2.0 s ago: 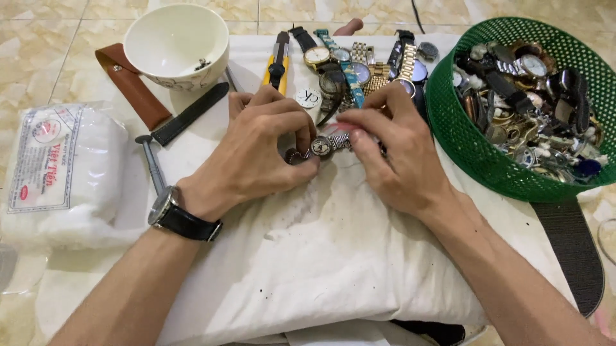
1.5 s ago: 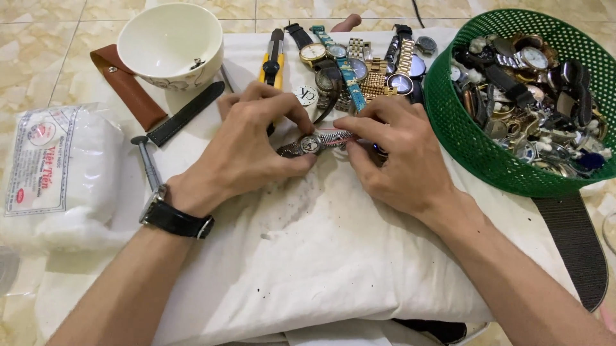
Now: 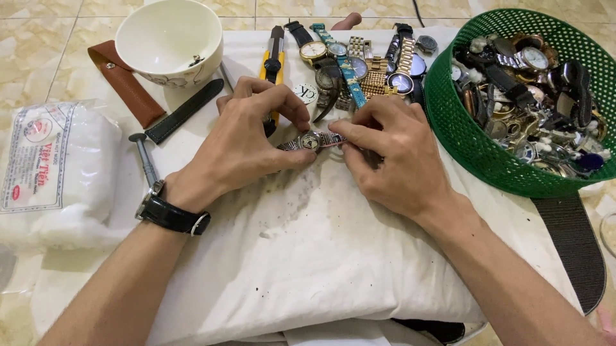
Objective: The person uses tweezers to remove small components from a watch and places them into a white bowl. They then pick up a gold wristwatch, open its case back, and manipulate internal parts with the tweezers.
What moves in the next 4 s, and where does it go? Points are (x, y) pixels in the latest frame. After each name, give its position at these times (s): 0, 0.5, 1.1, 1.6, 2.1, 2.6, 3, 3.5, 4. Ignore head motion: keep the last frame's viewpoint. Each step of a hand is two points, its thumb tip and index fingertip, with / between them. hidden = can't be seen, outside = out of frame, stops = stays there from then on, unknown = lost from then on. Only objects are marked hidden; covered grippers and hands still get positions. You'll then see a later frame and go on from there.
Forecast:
red tweezers: (341, 140) (338, 138) (337, 139) (339, 136) (334, 138) (336, 131) (333, 131) (332, 133) (337, 124)
left hand: (309, 158)/(306, 127) (309, 159)/(306, 123) (310, 161)/(303, 129) (309, 159)/(306, 125) (309, 157)/(309, 118) (318, 158)/(312, 130) (320, 152)/(311, 127) (320, 153)/(312, 129) (314, 155)/(296, 136)
right hand: (348, 145)/(329, 129) (336, 141)/(328, 128) (336, 138)/(328, 130) (341, 135)/(332, 126) (338, 137)/(337, 126) (338, 135)/(339, 126) (337, 133)/(338, 126) (333, 132)/(336, 128) (341, 128)/(339, 122)

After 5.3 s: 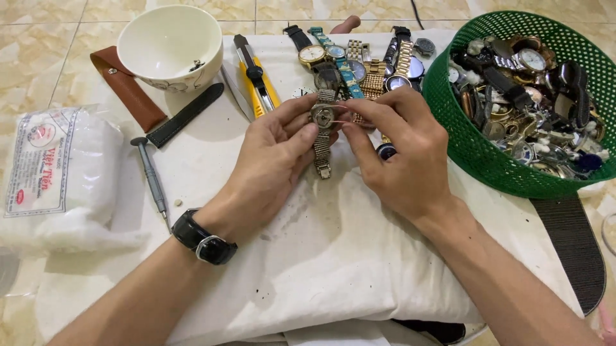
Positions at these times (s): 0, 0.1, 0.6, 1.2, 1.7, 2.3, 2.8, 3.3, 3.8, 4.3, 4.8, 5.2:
silver metal-band wristwatch: (323, 117) (321, 114) (317, 113) (318, 114) (318, 113) (317, 112) (317, 115) (318, 119) (324, 113) (285, 101) stops
red tweezers: (348, 116) (348, 116) (344, 115) (345, 113) (345, 113) (342, 114) (341, 116) (341, 120) (350, 112) (355, 112) (326, 159) (324, 160)
tiny metal watch component: hidden hidden hidden hidden hidden hidden hidden hidden hidden (340, 109) (308, 165) (306, 165)
left hand: (313, 129)/(324, 96) (314, 132)/(318, 93) (314, 133)/(315, 88) (313, 132)/(315, 91) (312, 130)/(314, 96) (310, 131)/(309, 108) (319, 135)/(328, 89) (316, 143)/(332, 109) (324, 135)/(321, 96) (288, 118)/(280, 84) stops
right hand: (347, 124)/(343, 104) (347, 121)/(345, 103) (345, 122)/(342, 104) (347, 120)/(345, 99) (347, 119)/(345, 97) (343, 121)/(339, 98) (342, 121)/(339, 100) (344, 126)/(337, 107) (352, 120)/(345, 102) (352, 121)/(348, 103) (328, 160)/(324, 155) (323, 161)/(320, 156)

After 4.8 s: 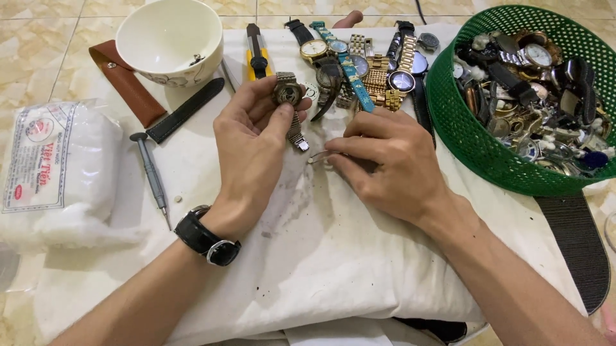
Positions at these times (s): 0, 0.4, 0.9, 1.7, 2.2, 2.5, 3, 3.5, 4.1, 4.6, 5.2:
silver metal-band wristwatch: (288, 93) (289, 94) (290, 94) (306, 106) (316, 115) (314, 115) (310, 112) (304, 117) (301, 113) (297, 103) (298, 106)
red tweezers: (329, 155) (327, 156) (326, 155) (350, 113) (347, 119) (346, 118) (346, 113) (346, 109) (354, 106) (363, 121) (359, 124)
tiny metal watch component: (311, 161) (309, 160) (309, 161) (333, 113) hidden hidden hidden hidden (343, 123) stops
left hand: (289, 110)/(285, 79) (290, 112)/(286, 80) (290, 111)/(286, 80) (316, 128)/(318, 89) (334, 135)/(336, 116) (334, 130)/(337, 117) (332, 127)/(331, 111) (332, 125)/(330, 115) (328, 125)/(325, 114) (302, 116)/(316, 96) (304, 119)/(318, 101)
right hand: (332, 155)/(327, 150) (326, 156)/(323, 151) (327, 155)/(324, 150) (357, 117)/(354, 108) (354, 124)/(349, 116) (354, 122)/(348, 115) (354, 119)/(352, 109) (352, 115)/(350, 106) (355, 116)/(353, 102) (370, 121)/(367, 116) (366, 124)/(365, 119)

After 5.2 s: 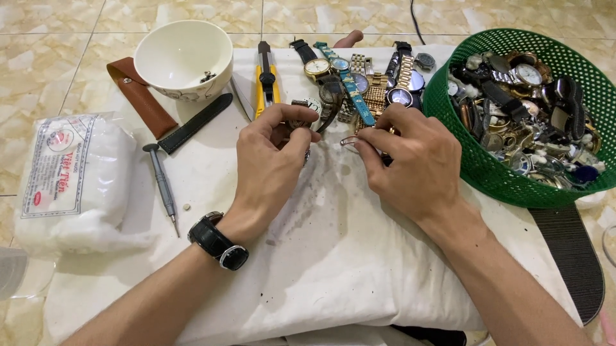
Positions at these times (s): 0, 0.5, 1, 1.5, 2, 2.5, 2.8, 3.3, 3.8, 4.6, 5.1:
silver metal-band wristwatch: (298, 123) (299, 122) (300, 124) (300, 125) (312, 124) (312, 124) (312, 121) (308, 118) (309, 111) (308, 112) (312, 115)
red tweezers: (356, 139) (360, 138) (360, 141) (369, 134) (451, 86) (482, 106) (422, 89) (344, 108) (351, 123) stops
left hand: (305, 135)/(317, 119) (304, 135)/(316, 120) (305, 136)/(318, 121) (306, 136)/(319, 122) (315, 141)/(329, 111) (314, 141)/(328, 111) (318, 141)/(321, 105) (316, 141)/(305, 95) (319, 147)/(307, 85) (321, 143)/(302, 88) (321, 142)/(307, 90)
right hand: (362, 140)/(361, 135) (365, 138)/(365, 134) (366, 138)/(366, 136) (372, 131)/(371, 127) (465, 81)/(467, 82) (487, 103)/(496, 98) (415, 91)/(420, 80) (352, 120)/(347, 101) (349, 131)/(346, 114) (343, 128)/(335, 120) (342, 128)/(338, 113)

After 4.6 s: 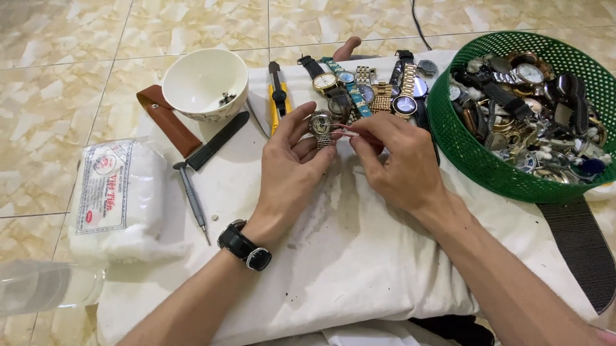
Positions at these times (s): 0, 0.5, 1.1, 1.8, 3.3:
silver metal-band wristwatch: (321, 124) (324, 127) (318, 125) (328, 130) (319, 139)
left hand: (334, 152)/(314, 103) (334, 150)/(318, 105) (320, 133)/(309, 107) (335, 142)/(324, 122) (329, 143)/(308, 118)

